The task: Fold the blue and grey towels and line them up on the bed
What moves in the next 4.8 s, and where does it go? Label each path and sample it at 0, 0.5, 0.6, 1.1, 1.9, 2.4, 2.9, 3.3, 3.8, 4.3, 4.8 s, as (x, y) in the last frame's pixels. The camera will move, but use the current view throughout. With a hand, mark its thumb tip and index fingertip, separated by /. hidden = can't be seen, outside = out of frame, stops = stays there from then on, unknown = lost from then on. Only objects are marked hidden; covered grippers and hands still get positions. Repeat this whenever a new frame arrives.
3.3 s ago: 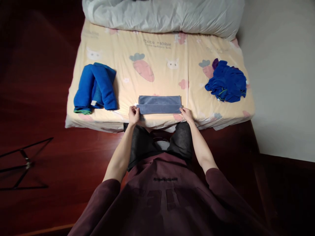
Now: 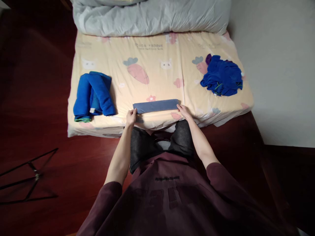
grey towel: (156, 106) (157, 106) (157, 107) (157, 107) (157, 108) (157, 107) (156, 103) (143, 96) (131, 90) (115, 90) (110, 88)
left hand: (136, 108)/(136, 114) (136, 108)/(135, 114) (136, 108)/(136, 114) (138, 112)/(138, 117) (161, 117)/(160, 116) (153, 105)/(153, 107) (147, 98)/(147, 100) (136, 86)/(133, 83) (126, 91)/(123, 83) (113, 93)/(106, 79) (108, 92)/(99, 79)
right hand: (177, 104)/(179, 110) (177, 105)/(177, 110) (177, 105)/(178, 111) (176, 107)/(177, 111) (176, 107)/(177, 111) (177, 107)/(178, 112) (174, 111)/(177, 116) (163, 118)/(163, 119) (127, 108)/(131, 93) (106, 103)/(111, 96) (104, 100)/(108, 94)

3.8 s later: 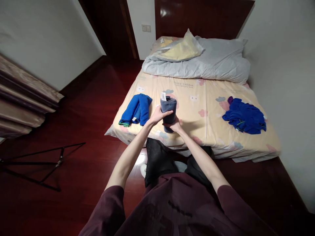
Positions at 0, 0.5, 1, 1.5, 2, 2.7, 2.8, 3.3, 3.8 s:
grey towel: (169, 111) (159, 109) (155, 107) (156, 107) (155, 107) (155, 107) (154, 106) (159, 107) (159, 107)
left hand: (171, 112)/(169, 106) (161, 111)/(158, 102) (157, 110)/(153, 101) (158, 110)/(154, 101) (157, 110)/(153, 101) (158, 110)/(153, 99) (156, 110)/(148, 95) (148, 106)/(138, 96) (164, 160)/(166, 160)
right hand: (163, 123)/(168, 113) (149, 116)/(153, 112) (149, 114)/(152, 110) stops

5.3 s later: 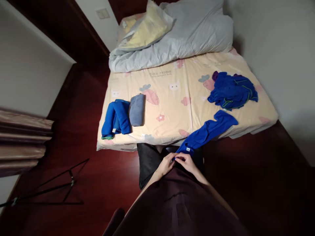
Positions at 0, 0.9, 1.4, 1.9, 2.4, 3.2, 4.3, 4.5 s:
long blue towel: (207, 132) (161, 156) (166, 161) (168, 169) (159, 172) (158, 166) (163, 158) (164, 159)
left hand: (175, 161)/(179, 155) (136, 166)/(138, 165) (151, 167)/(153, 165) (175, 169)/(175, 167) (123, 186)/(122, 192) (103, 174)/(104, 174) (101, 164)/(106, 161) (104, 167)/(110, 165)
right hand: (174, 160)/(172, 160) (177, 152)/(174, 147) (179, 155)/(175, 154) (181, 167)/(184, 173) (181, 175)/(177, 175) (216, 161)/(218, 163) (235, 139)/(235, 137) (235, 138)/(234, 136)

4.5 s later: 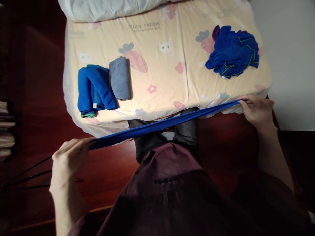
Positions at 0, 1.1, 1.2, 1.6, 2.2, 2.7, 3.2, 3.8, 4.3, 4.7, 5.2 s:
grey towel: (120, 78) (120, 78) (120, 78) (120, 78) (120, 78) (119, 72) (115, 72) (117, 78) stops
long blue towel: (165, 124) (178, 60) (180, 49) (171, 73) (174, 79) (174, 76) (174, 76) (174, 76) (170, 85) (163, 87) (163, 87)
heap of crumpled blue towels: (233, 52) (233, 52) (233, 52) (233, 52) (233, 52) (233, 52) (233, 52) (233, 52) (233, 47) (231, 44) (219, 49)
left hand: (91, 142)/(98, 140) (80, 42)/(89, 51) (80, 44)/(86, 49) (134, 102)/(137, 100) (136, 94)/(135, 93) (132, 85)/(128, 73) (120, 84)/(117, 77) (136, 109)/(140, 107) (139, 107)/(143, 106) (163, 97)/(166, 90) (150, 83)/(149, 81)
right hand: (238, 101)/(237, 100) (284, 25)/(280, 27) (279, 27)/(271, 30) (224, 82)/(222, 83) (216, 92)/(212, 88) (191, 95)/(192, 86) (190, 94)/(192, 86) (190, 94)/(192, 87) (222, 75)/(220, 70) (218, 59)/(218, 57) (212, 54)/(213, 55)

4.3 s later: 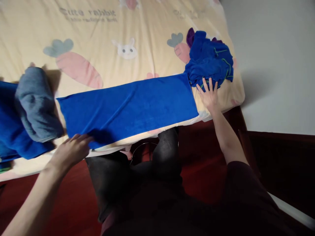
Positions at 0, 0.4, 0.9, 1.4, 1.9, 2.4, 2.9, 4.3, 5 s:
long blue towel: (135, 109) (129, 108) (129, 108) (138, 105) (136, 102) (133, 104) (133, 103) (137, 101) (139, 100)
heap of crumpled blue towels: (210, 62) (208, 56) (212, 55) stops
left hand: (90, 145)/(101, 138) (130, 121)/(134, 110) (105, 107)/(105, 102) unknown
right hand: (200, 92)/(197, 85) (194, 70)/(194, 67) (187, 67)/(189, 66) (182, 70)/(185, 72) (162, 77)/(166, 67) (152, 89)/(152, 79) (144, 101)/(144, 90) (181, 89)/(185, 83) (167, 123)/(163, 119)

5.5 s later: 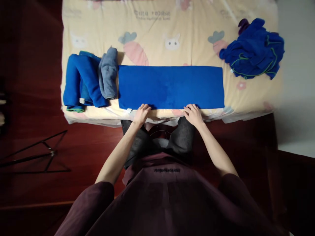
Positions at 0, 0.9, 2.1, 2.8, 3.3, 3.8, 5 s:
long blue towel: (171, 87) (171, 87) (171, 90) (171, 90) (171, 89) (174, 84) (184, 82)
left hand: (148, 111)/(152, 111) (158, 138)/(159, 136) (172, 74)/(175, 72) (179, 68)/(175, 63) unknown
right hand: (185, 111)/(183, 108) (168, 117)/(170, 114) (172, 110)/(170, 108) (172, 109)/(171, 107) (172, 111)/(170, 108) (174, 111)/(173, 108) outside

